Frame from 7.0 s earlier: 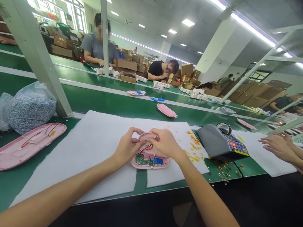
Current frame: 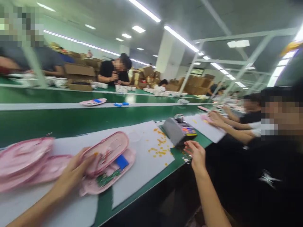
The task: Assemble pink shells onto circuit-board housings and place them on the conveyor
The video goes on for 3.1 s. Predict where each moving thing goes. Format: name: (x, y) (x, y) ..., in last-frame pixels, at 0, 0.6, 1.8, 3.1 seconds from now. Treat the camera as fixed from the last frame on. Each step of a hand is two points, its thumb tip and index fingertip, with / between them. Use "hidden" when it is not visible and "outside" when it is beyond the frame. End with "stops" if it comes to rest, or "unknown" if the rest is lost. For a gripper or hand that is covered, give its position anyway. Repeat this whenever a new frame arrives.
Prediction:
pink shell with red wires: hidden (100, 151) (111, 173) (109, 122)
pink housing with circuit board and blue battery: (110, 175) (110, 175) (115, 159) (109, 128)
stack of pink wired shells: hidden hidden (147, 141) (148, 129)
pink shell with red and black wires: (23, 155) (23, 155) (23, 155) (18, 162)
right hand: (185, 141)/(185, 143) (93, 167)/(94, 172) (152, 149)/(154, 151) (141, 124)/(144, 125)

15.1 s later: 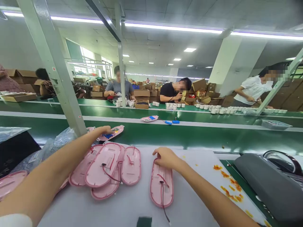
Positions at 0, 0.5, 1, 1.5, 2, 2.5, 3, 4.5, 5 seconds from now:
pink shell with red wires: (162, 183) (195, 161) (191, 198) (190, 195) (183, 189) (179, 192) (177, 192) hidden hidden
pink housing with circuit board and blue battery: (111, 133) (128, 121) (178, 223) (178, 222) (178, 211) stops
left hand: (120, 128)/(116, 130) (127, 118)/(124, 105) (164, 225)/(152, 190) (156, 219)/outside (161, 204)/(160, 210) (168, 200)/(171, 198) (161, 184)/(162, 183) unknown
right hand: (158, 161)/(152, 156) (206, 162)/(202, 153) (210, 205)/(199, 189) (197, 192)/(193, 186) (194, 185)/(191, 184) (192, 187)/(192, 186) (189, 184)/(188, 184) outside outside

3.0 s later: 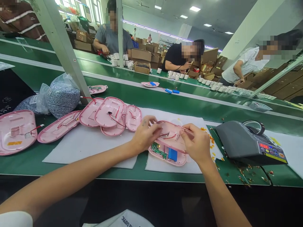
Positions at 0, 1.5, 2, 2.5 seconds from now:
right hand: (182, 130)/(181, 132) (289, 149)/(286, 148) (286, 160)/(268, 160) (270, 155)/(270, 157)

